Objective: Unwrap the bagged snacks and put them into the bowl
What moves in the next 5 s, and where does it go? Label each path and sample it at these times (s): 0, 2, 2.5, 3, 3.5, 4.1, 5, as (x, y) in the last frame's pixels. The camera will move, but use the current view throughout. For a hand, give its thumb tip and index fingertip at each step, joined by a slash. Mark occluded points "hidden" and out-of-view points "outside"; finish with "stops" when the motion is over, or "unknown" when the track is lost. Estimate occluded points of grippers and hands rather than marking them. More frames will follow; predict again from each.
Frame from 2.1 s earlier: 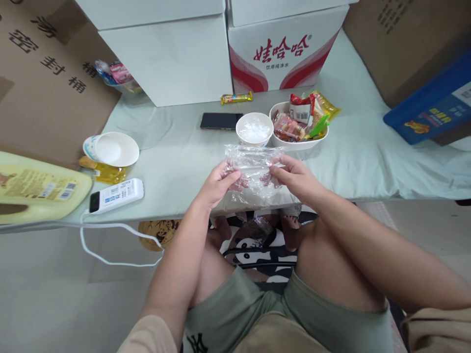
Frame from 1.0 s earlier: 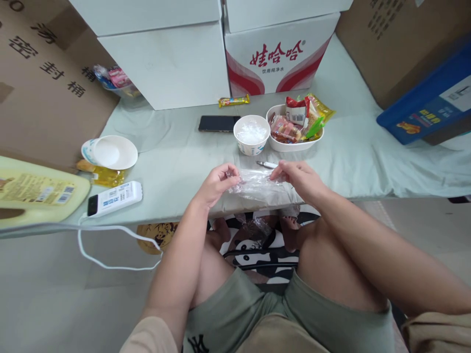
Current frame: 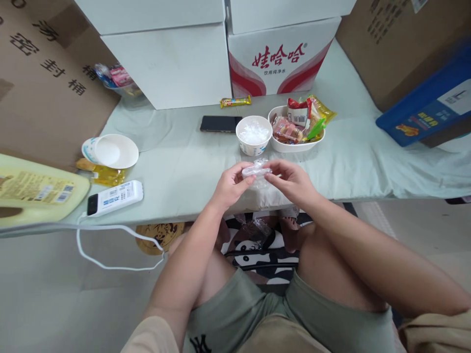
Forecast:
clear plastic bowl: (130, 90) (130, 90) (130, 90) (124, 90) (129, 85) (101, 99) (112, 99)
left hand: (259, 176)/(256, 170) (234, 165)/(232, 171) (176, 154)/(176, 167) (170, 152)/(165, 168) (165, 157)/(161, 175) (170, 159)/(160, 174) (169, 159)/(162, 174)

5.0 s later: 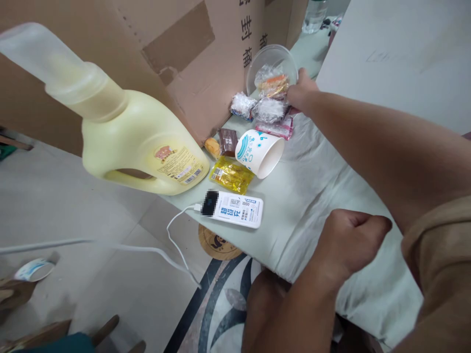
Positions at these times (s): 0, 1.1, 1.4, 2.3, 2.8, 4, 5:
empty paper cup: (259, 153) (259, 153) (259, 153) outside hidden (353, 226) (328, 208)
clear plastic bowl: (272, 75) (288, 50) (297, 61) (297, 61) (297, 61) (297, 61) hidden
left hand: (383, 222)/(358, 240) (391, 227)/(361, 238) (390, 229)/(360, 239) outside/(451, 321) outside (330, 203)/(326, 204) outside
right hand: (286, 92)/(293, 75) (302, 62)/(301, 72) (294, 93)/(297, 89) outside unknown

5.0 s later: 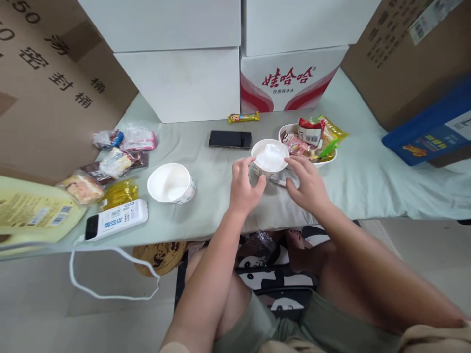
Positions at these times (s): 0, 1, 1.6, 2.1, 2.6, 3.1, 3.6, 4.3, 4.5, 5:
paper cup with crumpled plastic: (269, 160) (246, 155) (207, 153) stops
pink snack pack: (138, 138) (138, 138) (138, 138) (142, 146) (146, 131) (273, 174) (276, 180) (270, 197) (269, 197) (240, 171)
white utility knife: (304, 189) (304, 189) (304, 189) (304, 189) (304, 189) (304, 189) (304, 189) (304, 189) (304, 189) (283, 185)
left hand: (263, 177)/(256, 160) (238, 183)/(230, 170) (246, 210)/(244, 212) (233, 217)/(239, 211) (241, 218)/(235, 220) (276, 191)/(267, 169) (278, 179)/(264, 168) (275, 202)/(262, 181) (274, 200)/(260, 179) (240, 166)/(230, 163)
right hand: (289, 179)/(282, 160) (246, 173)/(248, 166) (164, 155)/(160, 150) (151, 157)/(149, 142) (167, 148)/(160, 129) (278, 195)/(281, 175) (294, 200)/(280, 184) (284, 199)/(276, 191) (282, 199)/(276, 191) (292, 188)/(287, 183)

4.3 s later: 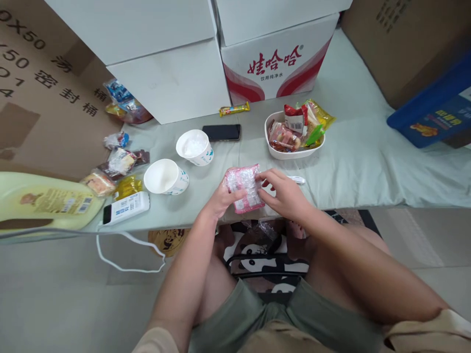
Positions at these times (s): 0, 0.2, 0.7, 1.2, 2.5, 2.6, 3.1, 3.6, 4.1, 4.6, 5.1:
pink snack pack: (244, 188) (245, 188) (221, 164) (225, 170) (245, 170) (242, 170) (243, 176) (250, 175) (250, 175) (254, 177) (266, 174)
clear plastic wrap: hidden hidden hidden hidden (266, 178) (263, 181) (248, 177) (246, 180) (245, 186) (243, 188) (245, 182)
white utility knife: (296, 179) (296, 179) (272, 177) (254, 179) (279, 170) (275, 172) (290, 176) stops
left hand: (247, 192)/(242, 173) (249, 191)/(241, 172) (220, 160)/(214, 157) (226, 167)/(215, 162) (247, 175)/(232, 162) (245, 176)/(232, 165) (226, 171)/(222, 169) (228, 174)/(223, 165) (221, 170)/(221, 176) (241, 182)/(235, 184) (233, 174)/(227, 177)
right hand: (260, 190)/(254, 182) (259, 190)/(254, 183) (277, 179)/(274, 173) (258, 183)/(258, 191) (283, 176)/(276, 165) (279, 182)/(266, 166) (277, 176)/(270, 177) (274, 181)/(268, 166) (266, 197)/(263, 194) (263, 195)/(256, 176) (265, 182)/(265, 169)

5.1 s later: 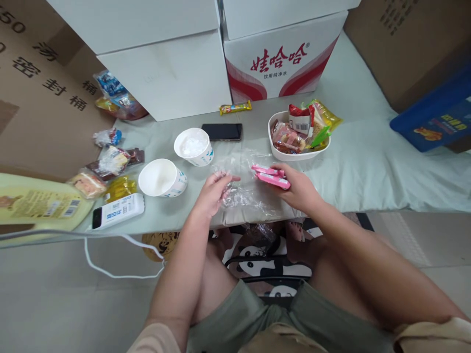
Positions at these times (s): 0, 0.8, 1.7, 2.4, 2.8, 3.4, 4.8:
pink snack pack: (271, 176) (341, 147) (388, 140) (386, 139) (373, 137) (359, 127) (300, 121)
clear plastic wrap: (249, 184) (248, 185) (259, 179) (260, 178) (260, 179) (256, 179) (249, 185)
left hand: (236, 177)/(229, 179) (226, 176)/(219, 178) (231, 172)/(224, 173) (232, 171)/(224, 172) (231, 171)/(224, 173) (231, 171)/(223, 173) (227, 173)/(223, 176)
right hand: (269, 185)/(269, 171) (347, 151)/(334, 145) (396, 139)/(366, 117) (386, 135)/(350, 135) (370, 147)/(367, 128) (358, 134)/(345, 138) (297, 127)/(293, 118)

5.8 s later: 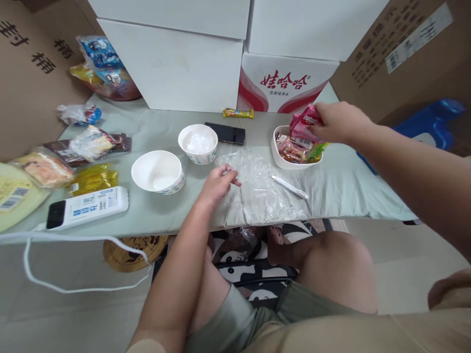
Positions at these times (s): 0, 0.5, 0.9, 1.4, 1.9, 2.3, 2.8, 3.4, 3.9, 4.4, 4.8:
pink snack pack: (306, 125) (300, 133) (304, 131) (301, 137) (338, 80) stops
clear plastic wrap: (256, 186) (256, 186) (256, 186) (253, 185) (257, 187) (262, 186) (267, 182) (266, 182) (240, 192) (244, 187) (245, 187)
white bowl of snacks: (297, 149) (297, 149) (297, 149) (297, 149) (297, 149) (305, 146) (334, 126) (330, 94) stops
left hand: (238, 173)/(232, 175) (237, 173)/(231, 176) (238, 173)/(233, 175) (238, 173)/(232, 175) (240, 173)/(233, 175) (244, 171)/(236, 174) (248, 168)/(240, 171) (244, 169)/(239, 171) (222, 185)/(213, 174) (242, 244)/(246, 210) (224, 211)/(228, 213)
right hand: (309, 131)/(313, 123) (299, 141)/(299, 127) (303, 143)/(300, 131) (309, 140)/(303, 133) (310, 170)/(309, 161) (311, 161)/(312, 161) (324, 148)/(326, 149) (308, 130)/(309, 128) (262, 230)/(251, 203) (264, 221)/(248, 204) (268, 212)/(256, 197)

